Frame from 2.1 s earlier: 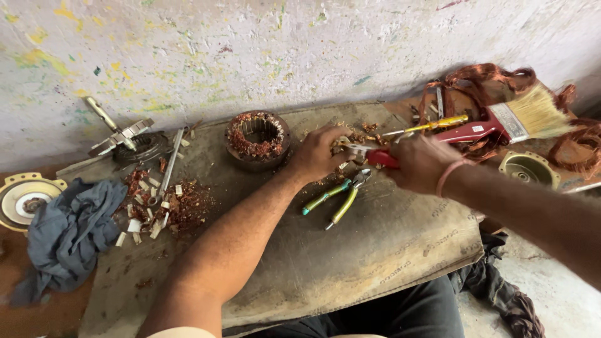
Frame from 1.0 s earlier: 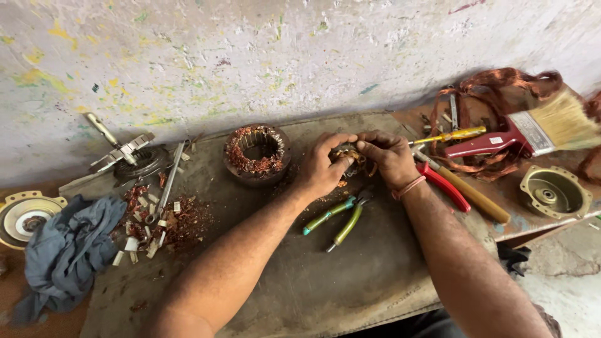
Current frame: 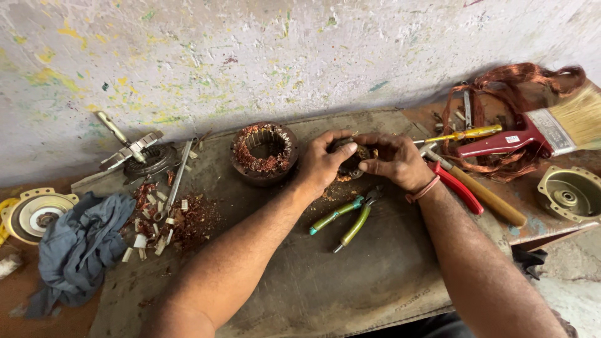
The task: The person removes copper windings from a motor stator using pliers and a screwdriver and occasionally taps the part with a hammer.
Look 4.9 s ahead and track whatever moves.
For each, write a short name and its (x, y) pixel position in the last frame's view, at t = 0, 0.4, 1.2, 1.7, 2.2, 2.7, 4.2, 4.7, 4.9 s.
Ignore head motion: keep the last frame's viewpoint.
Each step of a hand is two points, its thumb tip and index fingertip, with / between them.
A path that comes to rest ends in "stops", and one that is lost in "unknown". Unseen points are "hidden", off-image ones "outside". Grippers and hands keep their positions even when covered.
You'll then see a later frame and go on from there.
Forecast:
left hand: (355, 147)/(353, 136) (354, 151)/(354, 135) (355, 150)/(353, 135) (349, 158)/(356, 137) (352, 158)/(355, 138) (357, 159)/(353, 137) (362, 160)/(354, 140) (354, 159)/(354, 142) (355, 159)/(353, 143)
right hand: (363, 167)/(358, 141) (365, 168)/(359, 140) (365, 169)/(360, 142) (364, 171)/(358, 142) (364, 168)/(358, 141) (363, 169)/(358, 141) (369, 148)/(369, 146) (371, 155)/(369, 148) (373, 157)/(369, 149)

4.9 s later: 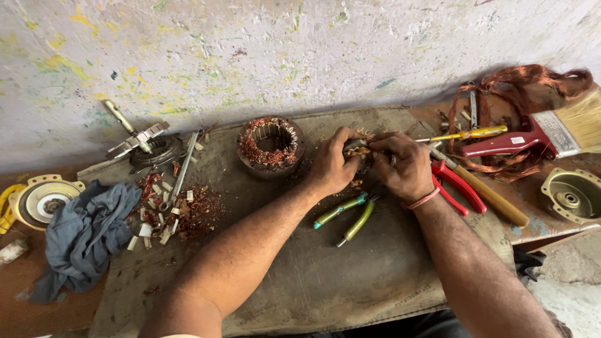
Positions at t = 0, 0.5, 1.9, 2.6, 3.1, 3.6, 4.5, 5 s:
left hand: (359, 156)/(358, 140) (349, 159)/(355, 138) (362, 162)/(364, 141) (361, 164)/(365, 145) (356, 164)/(366, 139) (358, 166)/(369, 142) (359, 164)/(368, 144) (372, 169)/(368, 146)

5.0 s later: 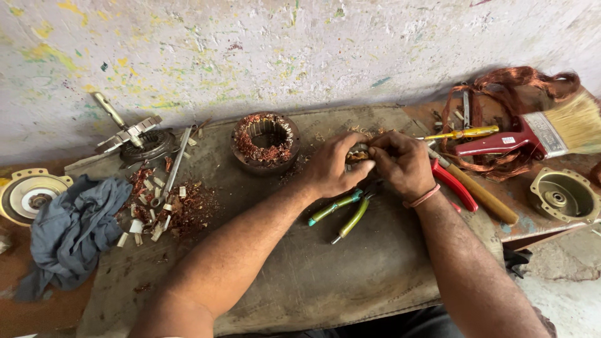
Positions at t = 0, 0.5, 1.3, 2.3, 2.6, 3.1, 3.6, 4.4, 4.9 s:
small stator with copper windings: (359, 156) (360, 156) (358, 156) (361, 153) (358, 154) (360, 157) (355, 153) (359, 154) (372, 137)
left hand: (369, 166)/(365, 143) (364, 152)/(361, 142) (358, 143)/(352, 141) (344, 145)/(347, 121) (347, 156)/(352, 128) (341, 163)/(357, 129) (358, 151)/(352, 121) (364, 148)/(359, 135) (373, 161)/(377, 134)
right hand: (375, 151)/(374, 147) (372, 153)/(374, 151) (363, 164)/(367, 138) (361, 162)/(367, 136) (371, 152)/(370, 141) (372, 145)/(372, 142) (374, 141)/(374, 139) (380, 137)/(362, 144) (400, 127)/(372, 123)

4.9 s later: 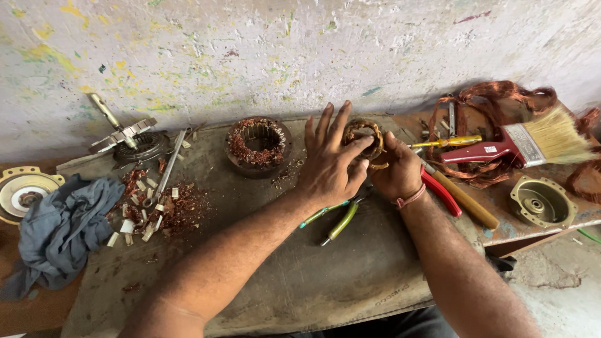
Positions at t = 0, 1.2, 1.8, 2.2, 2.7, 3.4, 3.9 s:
small stator with copper windings: (362, 142) (357, 152) (357, 153) (347, 152) stops
left hand: (364, 165)/(367, 140) (359, 156)/(360, 147) (361, 179)/(358, 149) (354, 175)/(347, 152) (353, 182)/(345, 158) (351, 179)/(350, 161) (357, 179)/(346, 159)
right hand: (389, 133)/(363, 128) (381, 137)/(359, 138) (378, 136)/(355, 139) (378, 143)/(368, 145) (367, 156)/(362, 149) (360, 153)/(361, 149) (359, 152)/(358, 149)

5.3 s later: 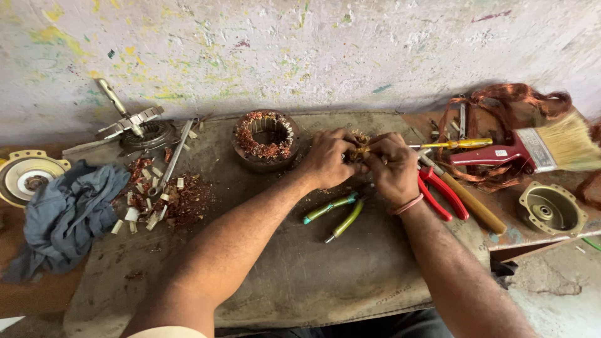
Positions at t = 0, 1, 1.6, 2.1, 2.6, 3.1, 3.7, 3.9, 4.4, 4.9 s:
red-handled pliers: (433, 184) (433, 184) (433, 184) (433, 184) (433, 184) (433, 184) (426, 181) (421, 180) (444, 161) (442, 169)
small stator with copper windings: (357, 151) (360, 153) (359, 154) (368, 168) (366, 165) (364, 167) (363, 165) (363, 161) (362, 159) (358, 155)
left hand: (368, 172)/(359, 154) (367, 180)/(356, 157) (354, 176)/(352, 169) (379, 192)/(363, 145) (376, 176)/(363, 145) (358, 167)/(361, 157) (366, 168)/(363, 167) (364, 160)/(364, 152) (360, 167)/(362, 161) (354, 152)/(354, 150)
right hand: (370, 155)/(372, 152) (371, 148)/(370, 147) (373, 156)/(374, 154) (368, 158)/(361, 147) (364, 161)/(360, 149) (368, 159)/(368, 144) (419, 202)/(434, 185) (416, 193)/(429, 183) (454, 176)/(459, 169) (461, 183)/(443, 160)

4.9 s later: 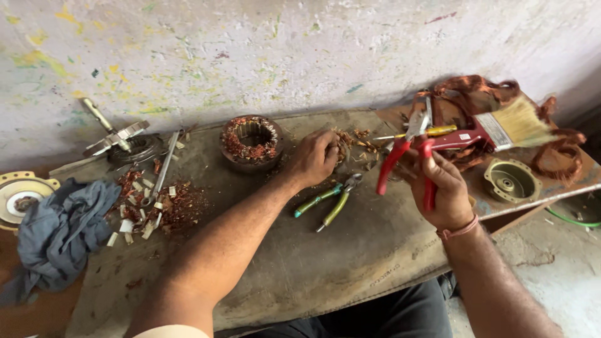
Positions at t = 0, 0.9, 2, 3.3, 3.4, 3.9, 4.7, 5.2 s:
red-handled pliers: (411, 154) (375, 164) (372, 169) (370, 166) (372, 163) (371, 156) stops
left hand: (333, 148)/(333, 146) (330, 146)/(329, 147) (332, 144)/(329, 146) (327, 137)/(325, 141) stops
right hand: (426, 162)/(410, 144) (388, 182)/(379, 163) (379, 183)/(378, 167) (367, 180)/(365, 183) (376, 180)/(373, 170) (380, 170)/(375, 153) (378, 176)/(382, 163) (377, 176)/(385, 166)

